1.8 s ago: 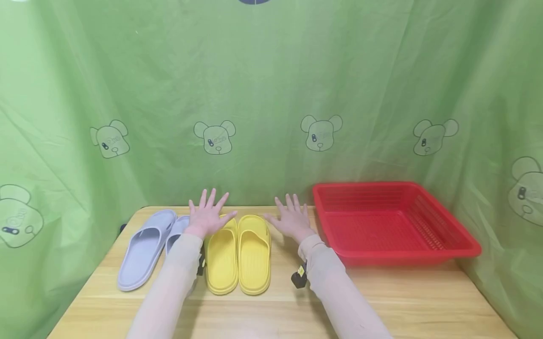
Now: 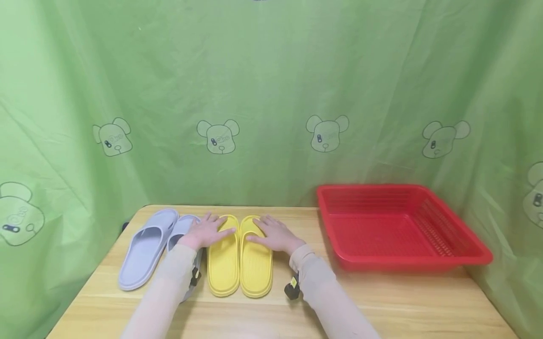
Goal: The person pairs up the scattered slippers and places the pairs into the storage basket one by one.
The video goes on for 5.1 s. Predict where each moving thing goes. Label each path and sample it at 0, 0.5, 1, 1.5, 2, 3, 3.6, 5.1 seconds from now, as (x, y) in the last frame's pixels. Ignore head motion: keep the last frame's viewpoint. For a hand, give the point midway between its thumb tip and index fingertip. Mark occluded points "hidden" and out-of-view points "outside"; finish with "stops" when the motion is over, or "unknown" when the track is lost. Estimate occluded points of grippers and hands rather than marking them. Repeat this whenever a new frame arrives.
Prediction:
yellow slipper: (223, 255) (223, 256) (224, 257) (224, 255) (225, 254) (224, 248) (223, 244) (219, 237)
yellow slipper: (255, 256) (257, 257) (258, 259) (258, 260) (258, 261) (260, 257) (262, 251) (273, 241)
left hand: (244, 221) (246, 223) (244, 224) (242, 222) (241, 221) (240, 218) (239, 216) (231, 214)
right hand: (264, 226) (265, 226) (268, 226) (269, 227) (269, 227) (271, 224) (272, 219) (285, 216)

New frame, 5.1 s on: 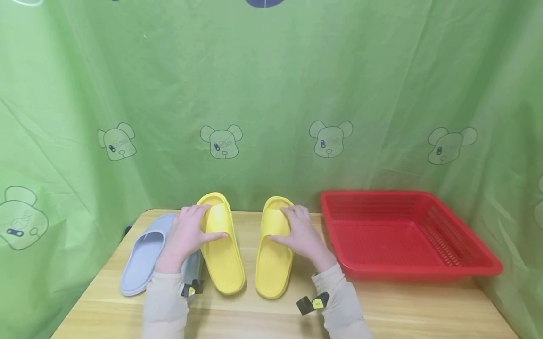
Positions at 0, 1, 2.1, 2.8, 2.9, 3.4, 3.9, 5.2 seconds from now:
yellow slipper: (221, 243) (212, 231) (205, 222) (207, 221) (207, 221) (213, 217) (221, 214) (230, 211)
yellow slipper: (275, 248) (277, 232) (280, 225) (275, 222) (274, 222) (276, 219) (280, 216) (281, 212)
left hand: (233, 219) (218, 209) (206, 204) (204, 203) (204, 203) (209, 203) (216, 204) (228, 205)
right hand: (288, 222) (299, 213) (308, 208) (300, 210) stops

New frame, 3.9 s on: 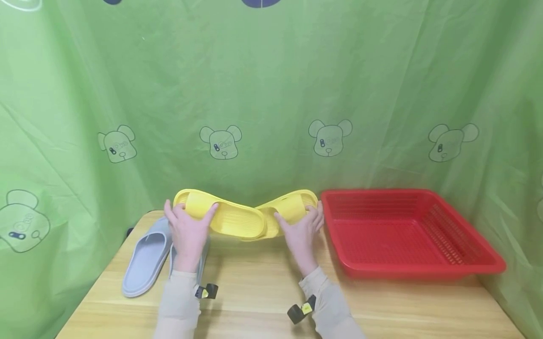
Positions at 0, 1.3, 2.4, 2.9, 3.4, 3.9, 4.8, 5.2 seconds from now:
yellow slipper: (221, 215) (230, 211) (236, 215) (236, 217) (239, 215) (240, 216) (239, 214) (230, 217)
yellow slipper: (280, 216) (281, 212) (282, 213) (282, 213) (288, 210) (286, 210) (277, 210) (264, 215)
left hand: (215, 205) (228, 206) (227, 201) (224, 203) (227, 204) (229, 205) (227, 203) (216, 203)
right hand: (303, 210) (301, 212) (303, 211) (304, 211) (308, 209) (307, 210) (299, 210) (291, 209)

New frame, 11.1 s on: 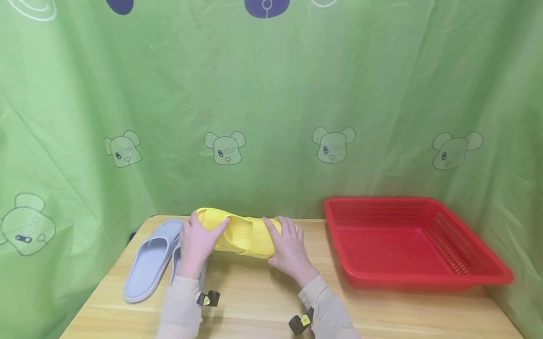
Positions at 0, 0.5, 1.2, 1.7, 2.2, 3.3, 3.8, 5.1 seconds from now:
yellow slipper: (235, 232) (234, 230) (240, 233) (240, 233) (235, 234) (240, 230) (241, 227) (251, 212)
yellow slipper: (257, 238) (258, 237) (263, 238) (262, 239) (257, 242) (261, 238) (264, 234) (277, 223)
right hand: (281, 237) (279, 236) (275, 237) (272, 238) (269, 241) (272, 237) (275, 234) (287, 222)

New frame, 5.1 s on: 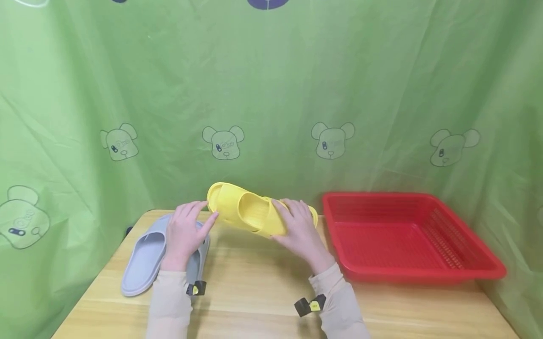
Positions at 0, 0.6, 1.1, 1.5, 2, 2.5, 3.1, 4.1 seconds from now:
yellow slipper: (250, 208) (267, 201) (280, 197) (291, 194) (309, 191) (328, 188) (343, 190) (360, 191)
yellow slipper: (276, 218) (294, 211) (308, 206) (322, 203) (341, 201) (362, 198) (378, 199) (396, 197)
left hand: (228, 207) (239, 209) (245, 210) (253, 212) (265, 216) (278, 220) (296, 228) (331, 243)
right hand: (286, 218) (302, 210) (316, 207) (328, 204) (347, 201) (366, 198) (383, 197) (398, 194)

